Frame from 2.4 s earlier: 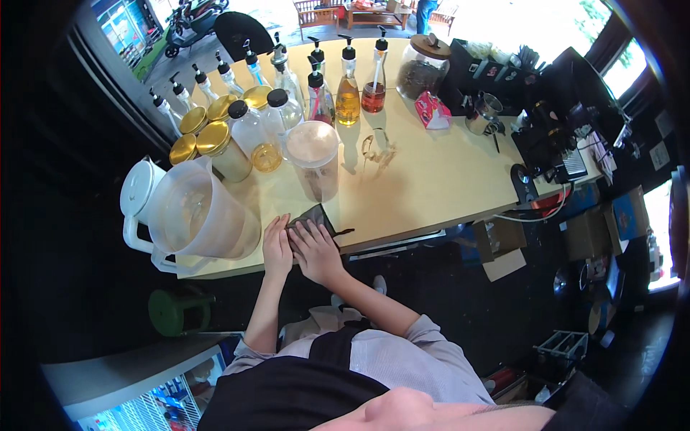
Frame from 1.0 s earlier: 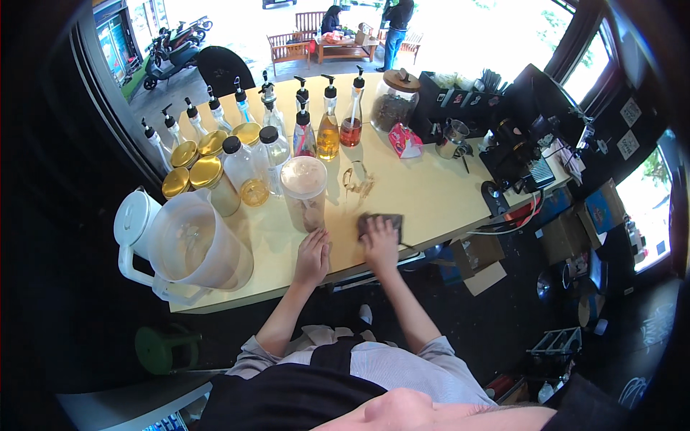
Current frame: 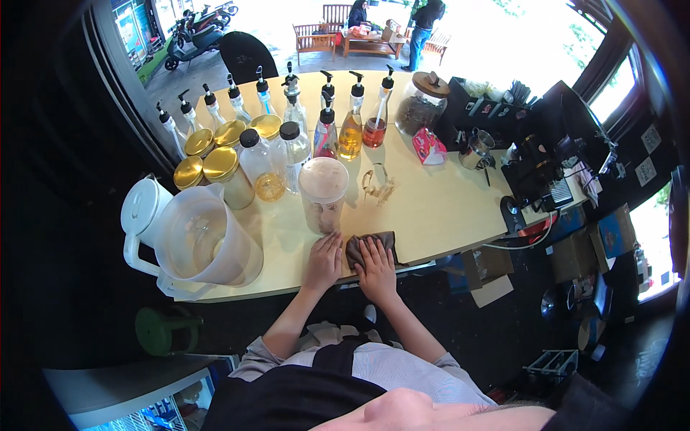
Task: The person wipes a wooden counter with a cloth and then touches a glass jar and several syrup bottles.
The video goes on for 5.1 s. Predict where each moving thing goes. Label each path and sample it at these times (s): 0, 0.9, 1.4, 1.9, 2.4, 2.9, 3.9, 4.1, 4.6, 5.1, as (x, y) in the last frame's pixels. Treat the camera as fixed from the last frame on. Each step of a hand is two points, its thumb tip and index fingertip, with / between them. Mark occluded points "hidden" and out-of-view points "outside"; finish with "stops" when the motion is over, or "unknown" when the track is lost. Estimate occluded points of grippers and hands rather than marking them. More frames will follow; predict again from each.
dark brown cloth: (371, 249) (389, 221) (411, 232) (378, 251) (374, 246) (386, 234) (332, 206) (339, 232) (404, 211) (410, 229)
translucent lidded plastic container: (323, 194) (323, 194) (323, 194) (323, 194) (321, 188) (283, 217) stops
left hand: (339, 247)/(339, 233) (340, 247)/(341, 233) (339, 245)/(341, 237) (314, 239)/(315, 232) (341, 215)/(300, 200) (310, 241)/(279, 229) (310, 240)/(275, 226) (306, 243)/(271, 228) (311, 242)/(275, 224) (295, 259)/(264, 236)
right hand: (357, 262)/(362, 239) (371, 228)/(379, 208) (396, 242)/(398, 222) (369, 266)/(367, 246) (354, 260)/(352, 242) (364, 238)/(369, 219) (310, 217)/(306, 197) (326, 253)/(319, 234) (383, 212)/(389, 194) (397, 245)/(397, 227)

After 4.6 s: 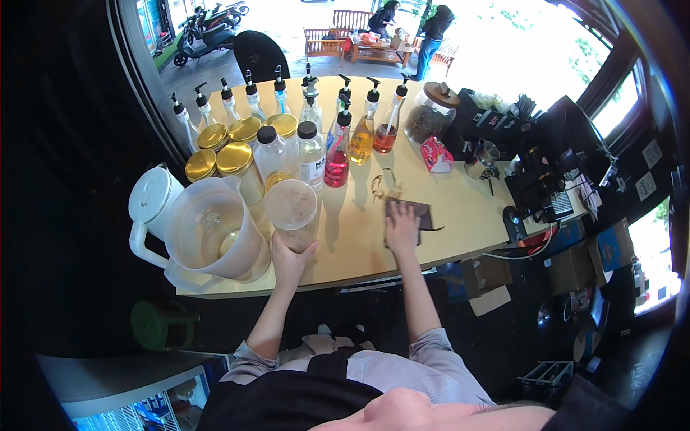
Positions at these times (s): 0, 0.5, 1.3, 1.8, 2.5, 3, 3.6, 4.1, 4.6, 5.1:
dark brown cloth: (408, 217) (413, 234) (360, 228) (360, 226) (400, 221) (413, 193) (405, 188) (411, 198) (406, 203) (402, 214)
left hand: (316, 243)/(281, 224) (301, 259)/(270, 236) (319, 257)/(318, 236) (340, 259)/(344, 240) (357, 211)/(356, 198) stops
right hand: (387, 216)/(393, 199) (400, 250)/(401, 232) (344, 251)/(337, 229) (348, 252)/(340, 232) (386, 238)/(384, 218) (399, 205)/(397, 187) (392, 201)/(389, 184) (406, 216)/(400, 198) (402, 225)/(395, 207) (399, 238)/(390, 220)

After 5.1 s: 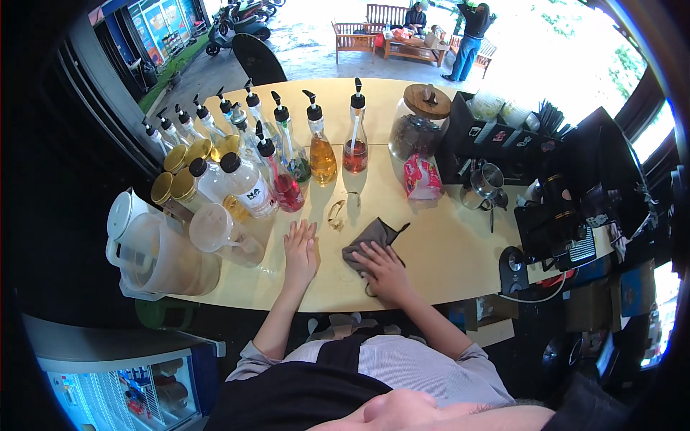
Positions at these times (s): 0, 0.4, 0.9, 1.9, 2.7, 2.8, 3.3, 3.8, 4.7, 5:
dark brown cloth: (371, 245) (384, 202) (382, 218) (356, 242) (360, 232) (364, 251) (376, 191) (377, 189) (370, 203) (373, 228)
right hand: (363, 272)/(355, 251) (368, 216)/(367, 195) (368, 235)/(366, 214) (343, 262)/(338, 238) (353, 252)/(348, 229) (357, 269)/(348, 246) (364, 202)/(367, 181) (364, 201)/(365, 179) (357, 216)/(357, 195) (362, 247)/(360, 223)

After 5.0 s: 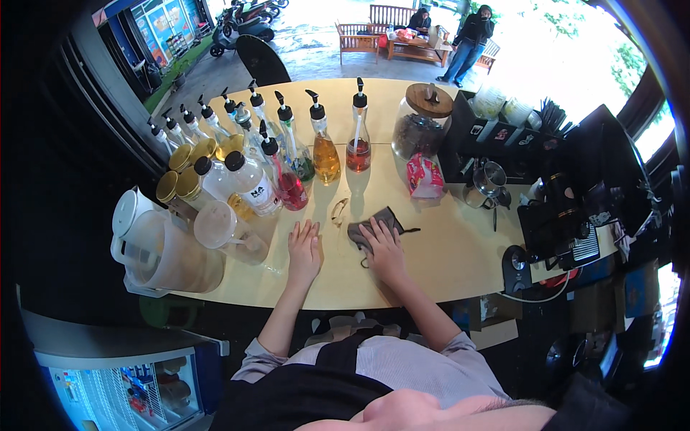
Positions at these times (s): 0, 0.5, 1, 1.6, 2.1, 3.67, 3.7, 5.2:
dark brown cloth: (375, 228) (363, 247) (359, 233) (348, 241) (364, 228) (356, 264) (361, 263) (358, 242)
right hand: (365, 247)/(362, 224) (359, 271)/(348, 249) (351, 252)/(344, 230) (339, 263)/(330, 240) (349, 244)/(348, 221) (346, 280)/(342, 255) (351, 281)/(346, 257) (340, 256)/(343, 234)

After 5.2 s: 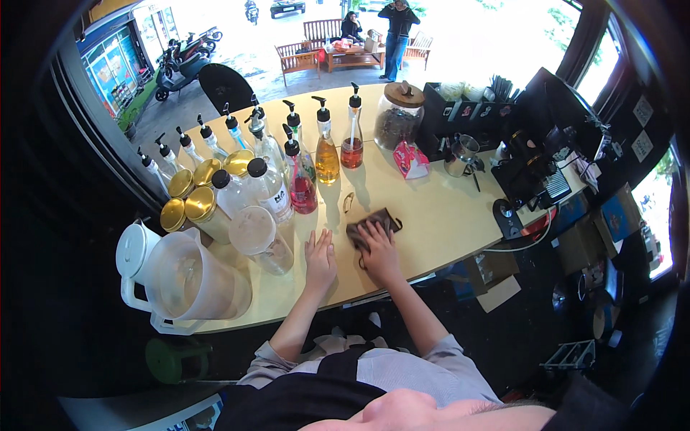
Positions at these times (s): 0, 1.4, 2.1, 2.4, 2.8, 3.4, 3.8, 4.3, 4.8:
dark brown cloth: (372, 230) (376, 242) (402, 221) (374, 261) (376, 262) (346, 269) (380, 237) (398, 249) (366, 219)
left hand: (330, 243)/(329, 229) (338, 242)/(346, 231) (332, 239)/(338, 228) (326, 243)/(335, 234) (321, 244)/(326, 232) (313, 247)/(316, 232) (318, 247)/(322, 233) (335, 236)/(337, 223) (340, 220)/(339, 208)
right hand: (359, 247)/(357, 225) (376, 250)/(373, 232) (397, 245)/(394, 219) (373, 270)/(367, 249) (360, 279)/(359, 252) (332, 292)/(326, 266) (356, 250)/(369, 222) (385, 266)/(389, 241) (358, 236)/(356, 213)

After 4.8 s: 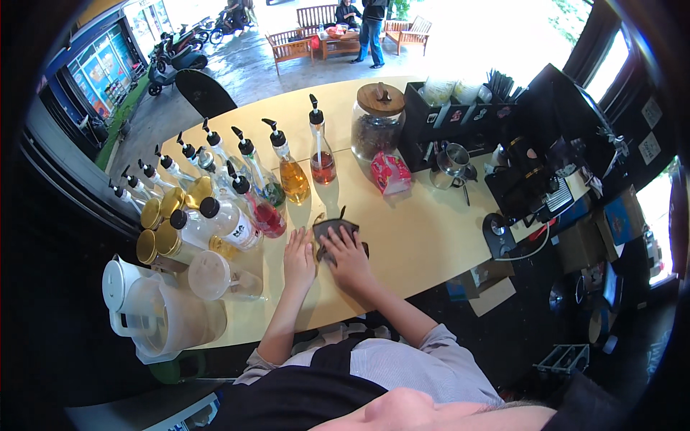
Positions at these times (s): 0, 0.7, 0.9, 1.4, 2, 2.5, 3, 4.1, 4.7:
dark brown cloth: (337, 238) (338, 214) (344, 239) (337, 218) (339, 214) (356, 203) (360, 218) (314, 230) (439, 225)
right hand: (329, 257)/(327, 232) (329, 234)/(325, 209) (343, 256)/(333, 234) (332, 237)/(326, 213) (335, 235)/(325, 210) (350, 222)/(342, 199) (358, 241)/(347, 219) (312, 249)/(303, 229) (422, 233)/(429, 214)

